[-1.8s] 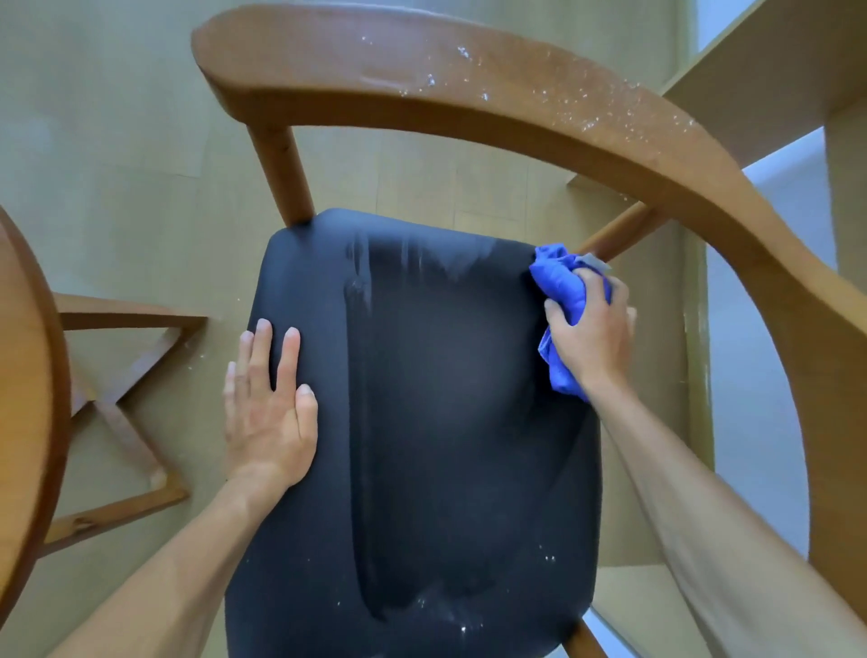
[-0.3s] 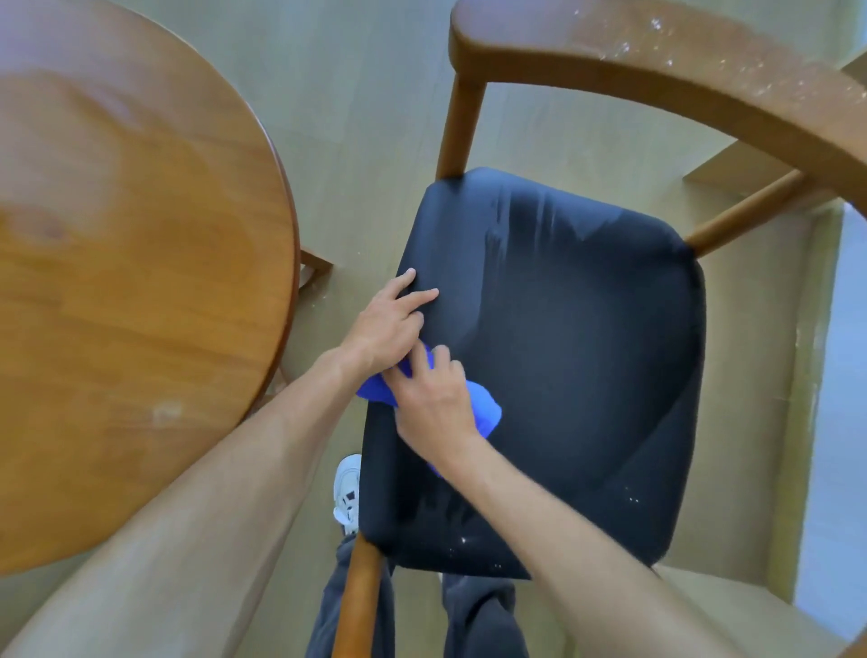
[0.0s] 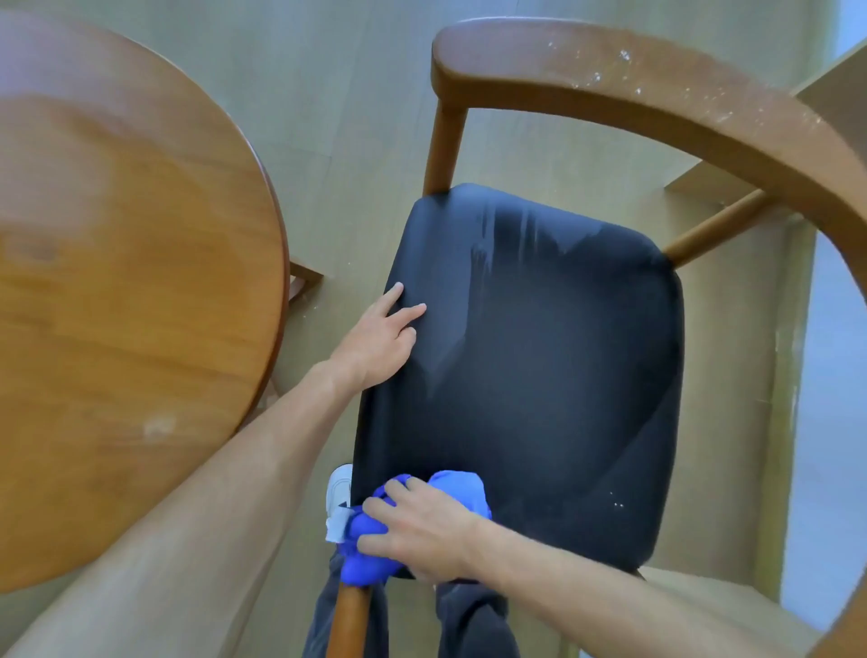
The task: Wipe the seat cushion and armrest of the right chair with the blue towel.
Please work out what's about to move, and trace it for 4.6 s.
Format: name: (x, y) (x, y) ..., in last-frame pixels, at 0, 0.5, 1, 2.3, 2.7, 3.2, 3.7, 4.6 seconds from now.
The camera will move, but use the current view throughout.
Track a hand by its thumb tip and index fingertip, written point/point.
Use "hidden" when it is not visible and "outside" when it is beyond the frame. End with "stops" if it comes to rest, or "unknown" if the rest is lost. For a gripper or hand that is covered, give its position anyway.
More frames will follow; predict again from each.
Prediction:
blue towel: (409, 522) (516, 345) (427, 534) (526, 420) (627, 348) (638, 334) (603, 327) (510, 261)
left hand: (407, 323)/(424, 300) (403, 383)/(421, 335) (400, 388)/(417, 342) (427, 398)/(446, 344) (432, 395)/(445, 343) (441, 400)/(440, 352) (440, 401)/(440, 354) (435, 396)/(425, 345)
right hand: (418, 562)/(391, 550) (522, 368)/(514, 319) (461, 549)/(413, 547) (532, 459)/(514, 414) (636, 383)/(626, 336) (647, 369)/(657, 326) (596, 351)/(618, 304) (511, 275)/(512, 237)

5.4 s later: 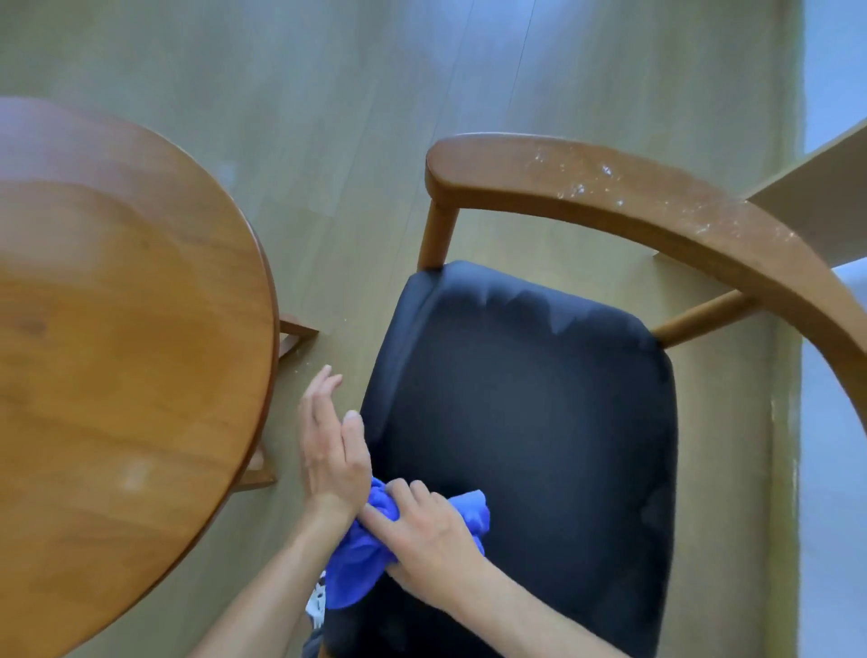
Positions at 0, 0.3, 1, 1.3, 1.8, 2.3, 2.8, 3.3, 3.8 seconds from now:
blue towel: (393, 536) (403, 522) (437, 423) (487, 292) (525, 332) (399, 440) (497, 325) (474, 417) (443, 544)
left hand: (348, 411)/(342, 375) (466, 538)/(448, 477) (461, 394)/(451, 379) (513, 262)/(497, 255) (549, 327)/(544, 294) (412, 427)/(401, 400) (522, 310)/(511, 283) (492, 408)/(492, 378) (465, 538)/(453, 513)
right hand: (386, 563)/(360, 513) (566, 432)/(575, 400) (561, 453)/(577, 406) stops

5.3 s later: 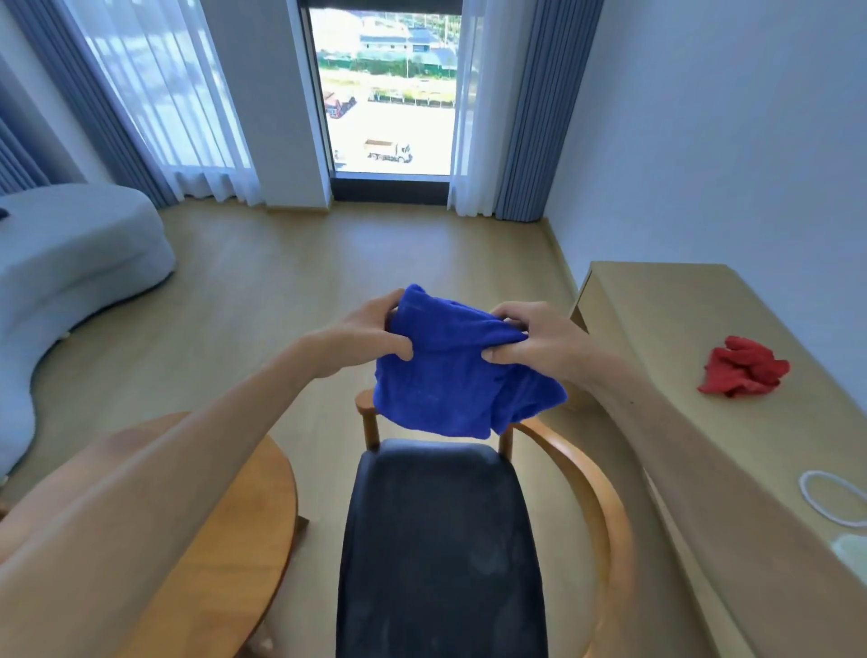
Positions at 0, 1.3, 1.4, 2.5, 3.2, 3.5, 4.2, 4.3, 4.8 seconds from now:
blue towel: (454, 366) (450, 348) (453, 349) (462, 530) (456, 524) (429, 565) (456, 527) (458, 530) (493, 515)
left hand: (417, 353)/(428, 320) (429, 314)/(442, 313) (434, 331)/(434, 309) (399, 522)/(400, 514) (386, 520)/(383, 496) stops
right hand: (482, 352)/(478, 337) (447, 340)/(451, 305) (467, 332)/(455, 303) (503, 540)/(505, 539) (452, 536)/(445, 517) (435, 584)/(417, 567) (461, 541)/(459, 510) (448, 558)/(457, 523) (501, 498)/(505, 472)

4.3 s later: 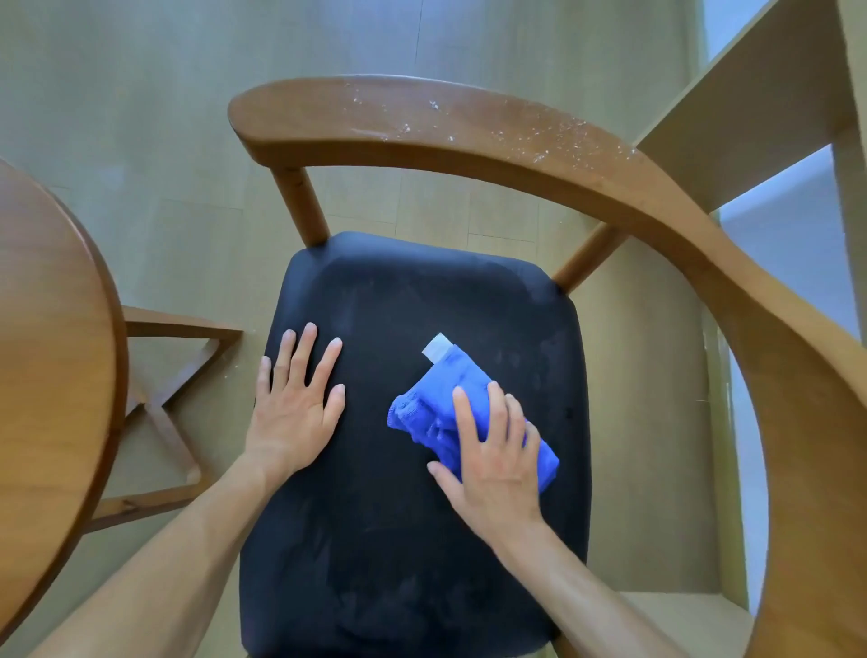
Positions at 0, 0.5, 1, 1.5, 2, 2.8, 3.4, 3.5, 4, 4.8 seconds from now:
blue towel: (467, 418) (535, 399) (516, 395) (523, 392) (415, 584) (355, 296) (597, 244) (684, 147) (678, 132) (308, 139)
left hand: (334, 384)/(328, 337) (335, 384)/(328, 335) (335, 384)/(329, 338) (337, 384)/(329, 340) (337, 388)/(329, 342) (332, 390)/(327, 347) (323, 373)/(320, 330) (335, 356)/(334, 318) (765, 196)/(777, 104) (326, 89)/(318, 61)
right hand: (444, 463)/(468, 406) (558, 374)/(572, 325) (484, 394)/(516, 357) (530, 403)/(513, 367) (418, 599)/(394, 569) (350, 301)/(340, 260) (583, 196)/(620, 128) (671, 73)/(753, 19) (712, 234)/(705, 240) (689, 261)/(708, 256)

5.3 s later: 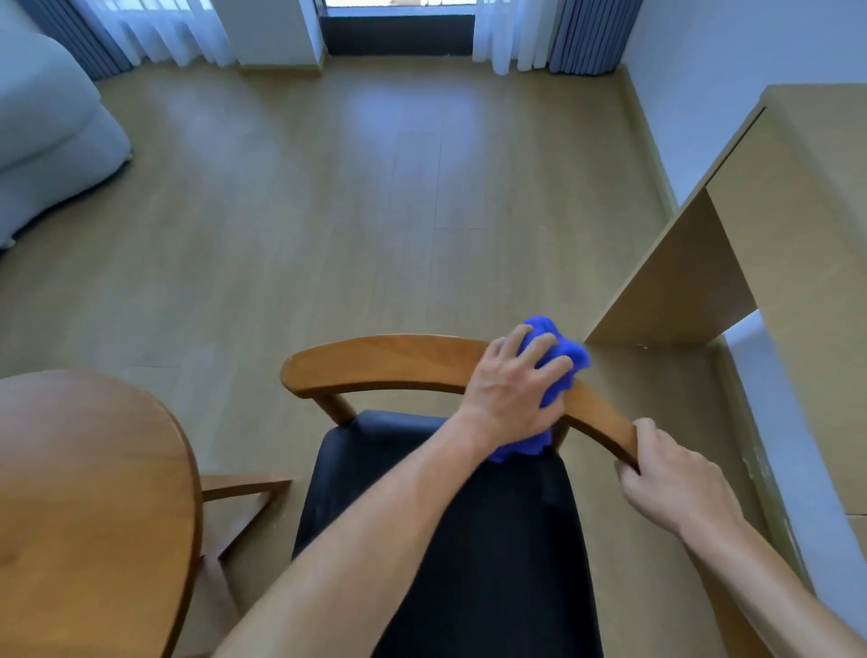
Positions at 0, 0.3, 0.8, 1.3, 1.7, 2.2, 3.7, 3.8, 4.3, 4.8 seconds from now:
blue towel: (535, 383) (281, 398) (582, 403) (342, 373) (605, 415) (594, 430) (766, 640) (730, 579) outside outside
left hand: (547, 392)/(543, 372) (283, 355)/(284, 345) (626, 425)/(616, 412) (355, 342)/(352, 334) (673, 387)/(663, 380) (481, 363)/(470, 325) (651, 455)/(610, 392) (652, 456)/(605, 392) (653, 455)/(615, 394) (715, 495)/(685, 437)
right hand: (616, 450)/(634, 448) (610, 452)/(629, 450) (618, 457)/(630, 444) (613, 442)/(631, 437) (680, 416)/(656, 385) (566, 385)/(591, 382) (725, 583)/(792, 531) (695, 541)/(742, 487) outside outside

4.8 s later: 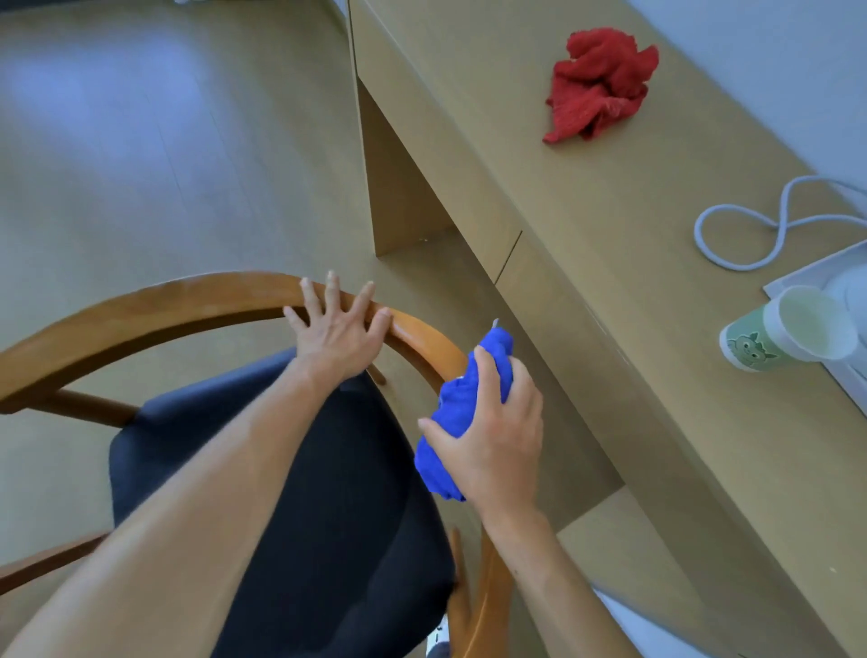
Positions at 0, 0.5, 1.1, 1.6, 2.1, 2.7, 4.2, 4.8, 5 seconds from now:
blue towel: (467, 414) (487, 569) outside outside outside outside outside outside outside
left hand: (388, 307)/(369, 278) (515, 371)/(496, 345) (530, 526)/(538, 455) (484, 590)/(488, 522) outside outside outside outside outside
right hand: (424, 423)/(482, 356) (454, 550)/(525, 485) outside outside outside outside outside outside outside

